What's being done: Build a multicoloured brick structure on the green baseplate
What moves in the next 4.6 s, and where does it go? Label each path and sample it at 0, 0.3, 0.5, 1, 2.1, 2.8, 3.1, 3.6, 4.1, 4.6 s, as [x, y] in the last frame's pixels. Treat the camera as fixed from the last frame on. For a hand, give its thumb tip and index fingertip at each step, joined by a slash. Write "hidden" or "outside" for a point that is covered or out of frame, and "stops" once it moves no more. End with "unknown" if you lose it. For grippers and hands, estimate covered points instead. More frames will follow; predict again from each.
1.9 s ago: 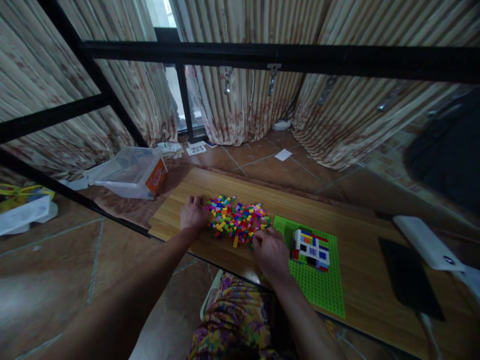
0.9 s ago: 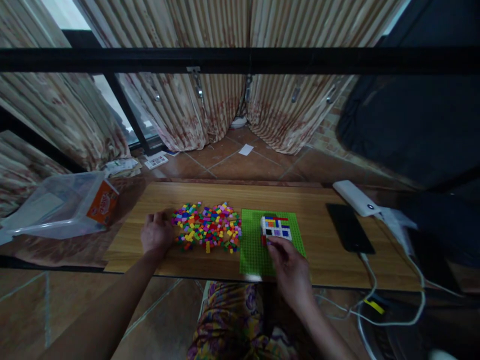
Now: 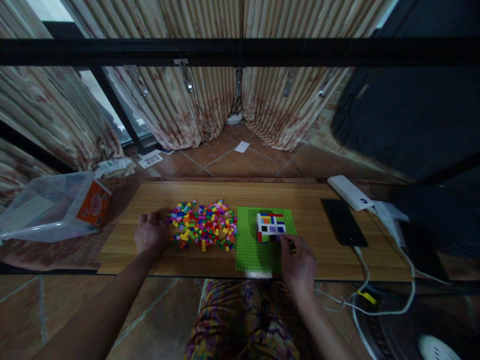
long yellow brick: [204, 245] [204, 245] [204, 245] [204, 245] [204, 245] [204, 245] [204, 245] [204, 250] [206, 244] [244, 241]
right hand: [284, 237]/[282, 238] [283, 238]/[282, 239] [282, 238]/[281, 238] [284, 237]/[283, 242] [288, 229]/[286, 243] [279, 235]/[285, 242] [265, 248]/[264, 250] [199, 253]/[203, 249] [210, 248]/[206, 246] [250, 245]/[250, 240]

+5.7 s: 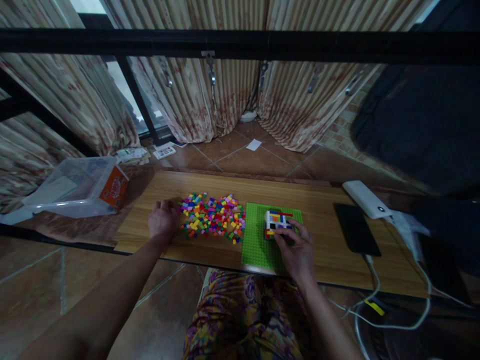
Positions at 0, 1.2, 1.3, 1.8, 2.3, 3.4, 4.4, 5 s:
yellow brick: hidden hidden hidden hidden hidden [249, 239] [268, 233] [269, 233]
right hand: [278, 233]/[276, 233] [243, 256]/[238, 251] [240, 253]/[236, 249] [227, 237]/[222, 237] [200, 228]/[190, 224] [257, 243]/[248, 239] [277, 234]/[276, 235] [279, 233]/[278, 234]

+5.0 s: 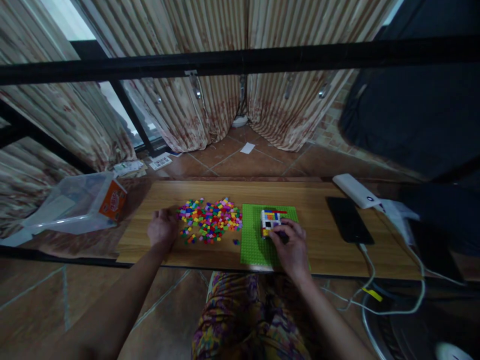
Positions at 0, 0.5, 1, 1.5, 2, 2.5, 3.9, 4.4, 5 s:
dark grey brick: [235, 241] [236, 243] [245, 245] [265, 227] [264, 228] hidden hidden hidden hidden
right hand: [273, 231]/[273, 232] [239, 246]/[235, 242] [245, 245]/[242, 245] [268, 228]/[264, 229] [266, 227]/[264, 229] [269, 230]/[264, 233] [249, 236]/[246, 237] [243, 250]/[236, 246] [244, 249]/[237, 251]

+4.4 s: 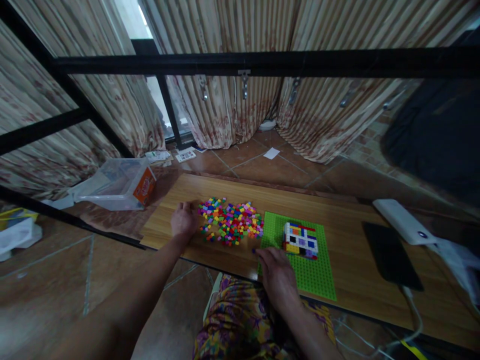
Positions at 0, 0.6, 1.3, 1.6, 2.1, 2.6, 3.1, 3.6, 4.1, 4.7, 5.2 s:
green baseplate with brick structure: [298, 253] [298, 253] [298, 253] [298, 253] [298, 253] [298, 253] [298, 253] [298, 253] [298, 253] [302, 258] [309, 263]
right hand: [263, 259]/[255, 253] [264, 259]/[256, 259] [291, 243]/[286, 241] [291, 241]/[286, 241] [291, 241]/[286, 241] [291, 249]/[285, 240] [288, 261]/[289, 244] [289, 256]/[288, 243] [294, 257]/[296, 235] [307, 259]/[309, 227] [317, 268]/[337, 242]

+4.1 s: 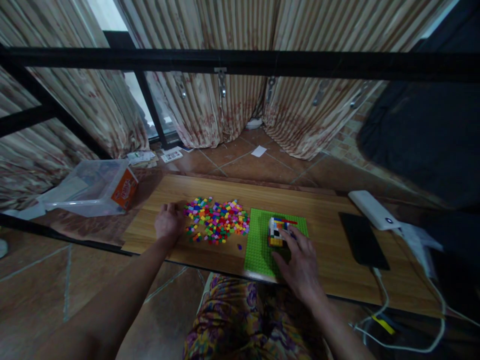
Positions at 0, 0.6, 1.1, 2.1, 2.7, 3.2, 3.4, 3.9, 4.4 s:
green baseplate with brick structure: [277, 244] [285, 250] [292, 255] [291, 247] [288, 242] [283, 237] stops
light blue brick: hidden hidden hidden hidden hidden hidden hidden [231, 206] [246, 250]
left hand: [177, 210]/[177, 206] [177, 210]/[177, 206] [177, 209]/[176, 206] [178, 209]/[176, 206] [176, 210]/[176, 207] [205, 207]/[207, 203] [231, 205]/[233, 198] [232, 207]/[232, 203] [248, 245]/[247, 243]
right hand: [278, 250]/[279, 229] [290, 251]/[291, 221] [298, 259]/[316, 233] [299, 262]/[292, 222] [307, 238]/[314, 220] [298, 227]/[297, 214] [301, 228]/[298, 216] [301, 227]/[294, 220] [304, 233]/[304, 223]

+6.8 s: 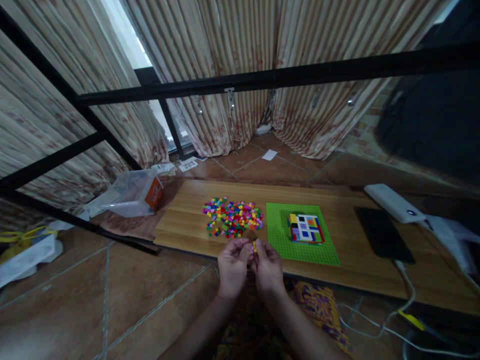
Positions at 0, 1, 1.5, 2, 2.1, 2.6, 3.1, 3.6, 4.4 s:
light blue brick: hidden hidden hidden [236, 219] [240, 222] [285, 240] [297, 233] [295, 232] [292, 231]
small red brick: hidden hidden [235, 218] [261, 228] [266, 230] [299, 243] [328, 243] [315, 227] [316, 232]
left hand: [252, 245]/[248, 243] [211, 210]/[213, 204] [214, 211]/[215, 210] [232, 216]/[234, 216] [236, 219]/[238, 221] [288, 240]/[284, 238] [299, 236]/[298, 233] [296, 236]/[294, 233] [284, 222]/[285, 226]

